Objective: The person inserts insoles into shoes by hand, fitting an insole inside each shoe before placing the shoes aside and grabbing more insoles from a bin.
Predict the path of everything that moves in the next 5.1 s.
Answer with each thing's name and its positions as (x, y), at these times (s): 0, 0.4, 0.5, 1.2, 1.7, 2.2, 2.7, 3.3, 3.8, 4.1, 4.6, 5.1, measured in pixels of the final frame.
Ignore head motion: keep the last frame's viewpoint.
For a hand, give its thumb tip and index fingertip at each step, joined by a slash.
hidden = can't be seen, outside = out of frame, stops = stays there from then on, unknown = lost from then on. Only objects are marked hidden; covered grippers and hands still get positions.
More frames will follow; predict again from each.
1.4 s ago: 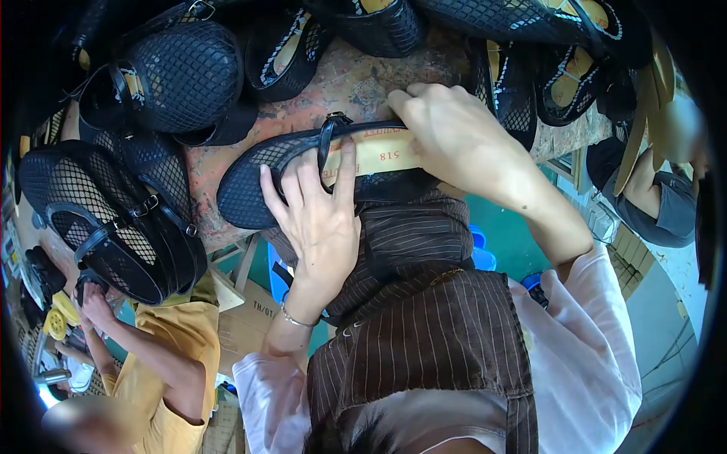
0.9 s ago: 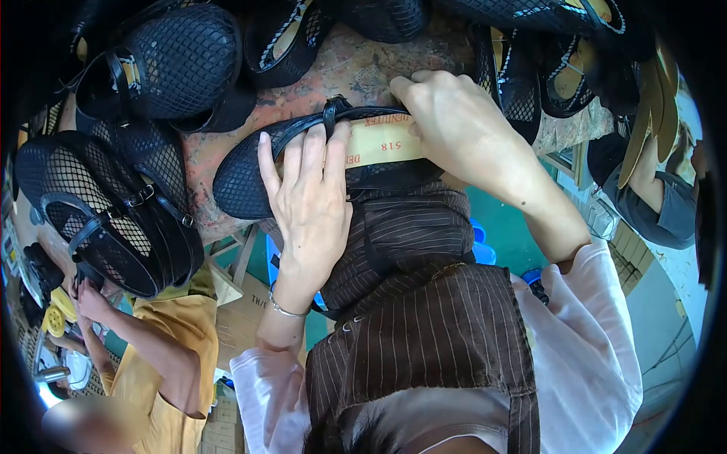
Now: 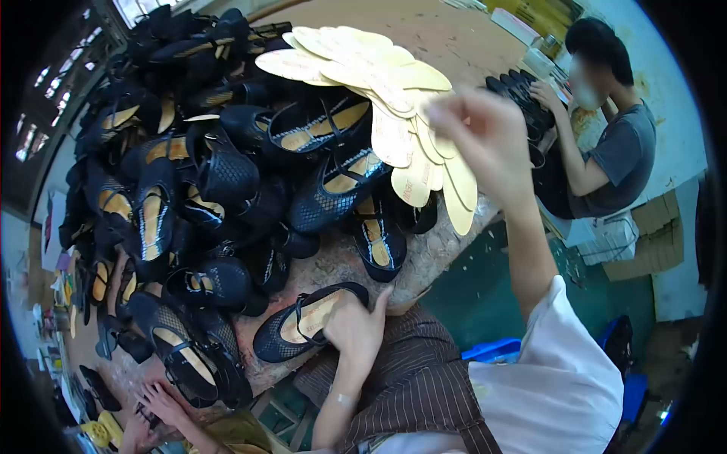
black mesh strap shoe: (309, 321) (194, 388) (113, 360) (179, 341) stops
cream insole with red print: (312, 319) (209, 384) (126, 364) (163, 349) (179, 342) stops
black mesh strap shoe: (223, 166) (223, 166) (223, 166) (223, 166) (291, 351) (312, 341) (297, 324) (302, 319) (300, 322) (301, 321) (302, 316) (307, 318)
cream insole with red print: hidden hidden hidden (435, 54) (328, 237) (345, 317) (295, 318) (294, 318) (291, 321) (293, 319) (292, 312) (304, 303)
left hand: (376, 294)/(351, 306) (253, 450)/(216, 429) (188, 423)/(163, 412) (205, 309)/(158, 300) (356, 339)/(348, 339) (325, 362)/(279, 340) (299, 350)/(260, 319) (293, 353)/(258, 323) (291, 354)/(257, 324) (293, 355)/(258, 323) (311, 347)/(278, 322) (323, 338)/(309, 300)
right hand: (417, 121)/(419, 121) (354, 89)/(378, 68) (359, 81)/(379, 60) (447, 56)/(422, 35) (405, 285)/(375, 254) (390, 311)/(365, 300) (315, 320)/(298, 310) (314, 313)/(296, 309) (315, 310)/(295, 307) (315, 312)/(296, 308) (311, 313)/(300, 307) (333, 284)/(322, 259)

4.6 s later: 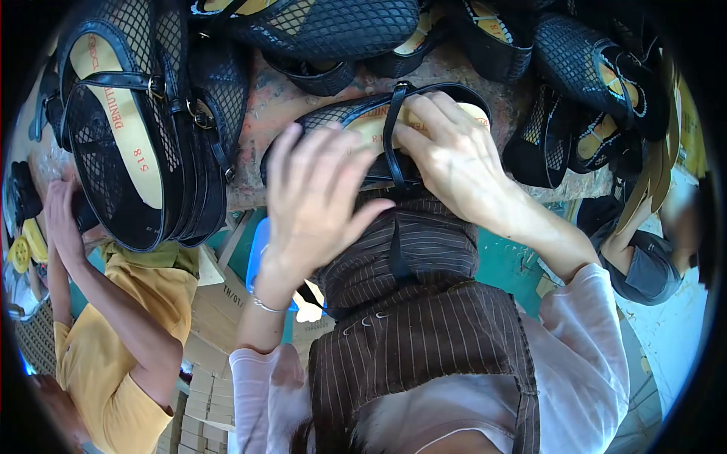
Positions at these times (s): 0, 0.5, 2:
black mesh strap shoe: (377, 136) (396, 140) hidden
cream insole with red print: (384, 127) (409, 126) hidden
left hand: (380, 198)/(364, 137) (387, 184)/(419, 126) unknown
right hand: (417, 150)/(406, 130) (477, 137)/(496, 100) unknown

